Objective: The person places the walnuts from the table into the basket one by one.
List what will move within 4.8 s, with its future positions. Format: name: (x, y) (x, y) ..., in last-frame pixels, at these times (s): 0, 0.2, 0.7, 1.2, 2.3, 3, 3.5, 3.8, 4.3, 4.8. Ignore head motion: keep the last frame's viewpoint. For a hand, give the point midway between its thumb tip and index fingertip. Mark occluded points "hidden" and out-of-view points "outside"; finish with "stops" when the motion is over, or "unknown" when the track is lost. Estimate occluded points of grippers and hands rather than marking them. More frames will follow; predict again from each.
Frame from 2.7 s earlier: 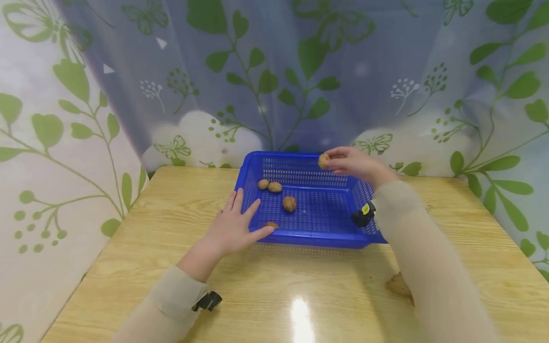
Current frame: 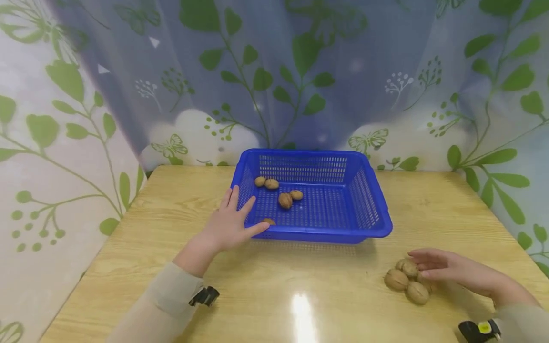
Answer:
tan walnut with dark seam: (409, 269) (409, 269) (407, 265) (408, 255) (394, 216) (354, 192) (336, 176) (326, 166) (310, 159) (298, 174)
right hand: (410, 257) (408, 257) (398, 258) (404, 247) (391, 210) (351, 190) (334, 174) (323, 165) (309, 159) (297, 172)

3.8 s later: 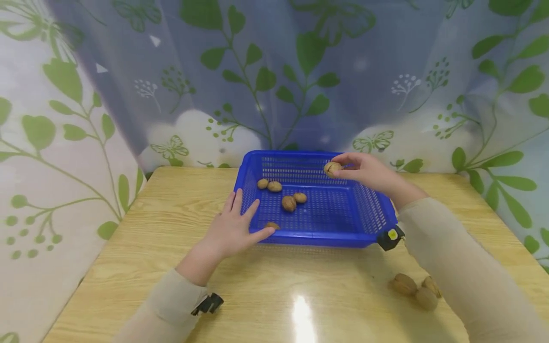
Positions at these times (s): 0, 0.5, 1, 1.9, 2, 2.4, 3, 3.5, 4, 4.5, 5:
tan walnut with dark seam: (333, 170) (316, 162) (302, 176) (292, 189) stops
right hand: (329, 167) (314, 161) (301, 174) (306, 166) (308, 160) (339, 166) (390, 204) (414, 240) (420, 265) (420, 272) (420, 265)

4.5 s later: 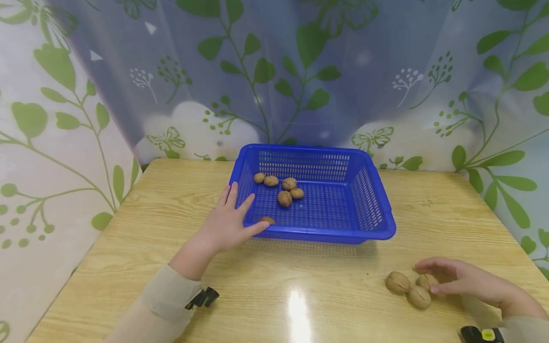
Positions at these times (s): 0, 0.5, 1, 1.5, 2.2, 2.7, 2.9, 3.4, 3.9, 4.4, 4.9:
tan walnut: (427, 283) (427, 274) (424, 249) (404, 221) (347, 163) (328, 163) (325, 162) (305, 181) stops
right hand: (417, 270) (417, 263) (415, 238) (396, 212) (340, 160) (326, 159) (324, 160) (322, 157) (343, 164) (378, 184) (401, 226)

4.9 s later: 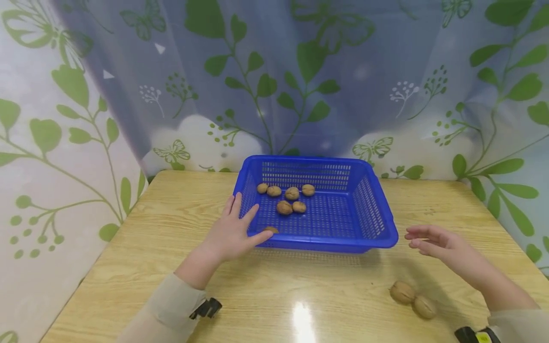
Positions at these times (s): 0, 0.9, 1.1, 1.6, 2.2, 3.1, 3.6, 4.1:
large brown walnut: (403, 292) (402, 289) (401, 288) (400, 285) (411, 265) (398, 232) (361, 205) (336, 173)
right hand: (403, 233) (394, 279) (394, 279) (394, 277) (406, 256) (392, 224) (357, 200) (334, 171)

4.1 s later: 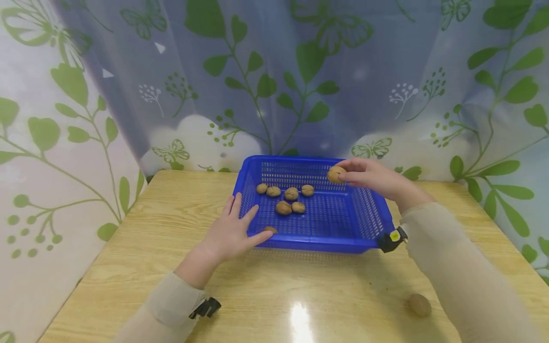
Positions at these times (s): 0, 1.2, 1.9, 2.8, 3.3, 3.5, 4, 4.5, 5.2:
large brown walnut: (336, 174) (322, 183) (287, 232) stops
pale tan walnut: (419, 305) (419, 305) (419, 305) (419, 305) (419, 305) (419, 305) (419, 305) (416, 301) (408, 254)
right hand: (334, 172) (322, 182) (324, 178) (347, 184) (383, 221) (396, 245) (403, 286) (406, 296) (400, 247)

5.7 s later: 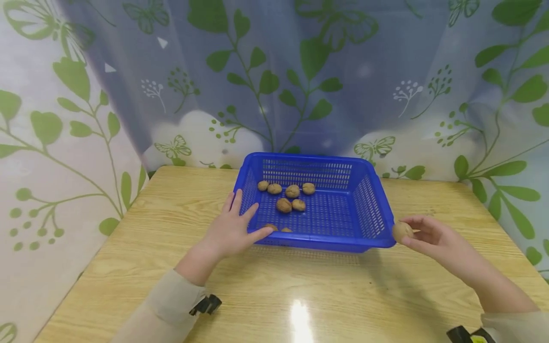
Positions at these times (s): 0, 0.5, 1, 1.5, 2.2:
pale tan walnut: (402, 232) (376, 205) (347, 188) (323, 166) (314, 176)
right hand: (395, 226) (371, 203) (342, 186) (318, 167) (311, 176)

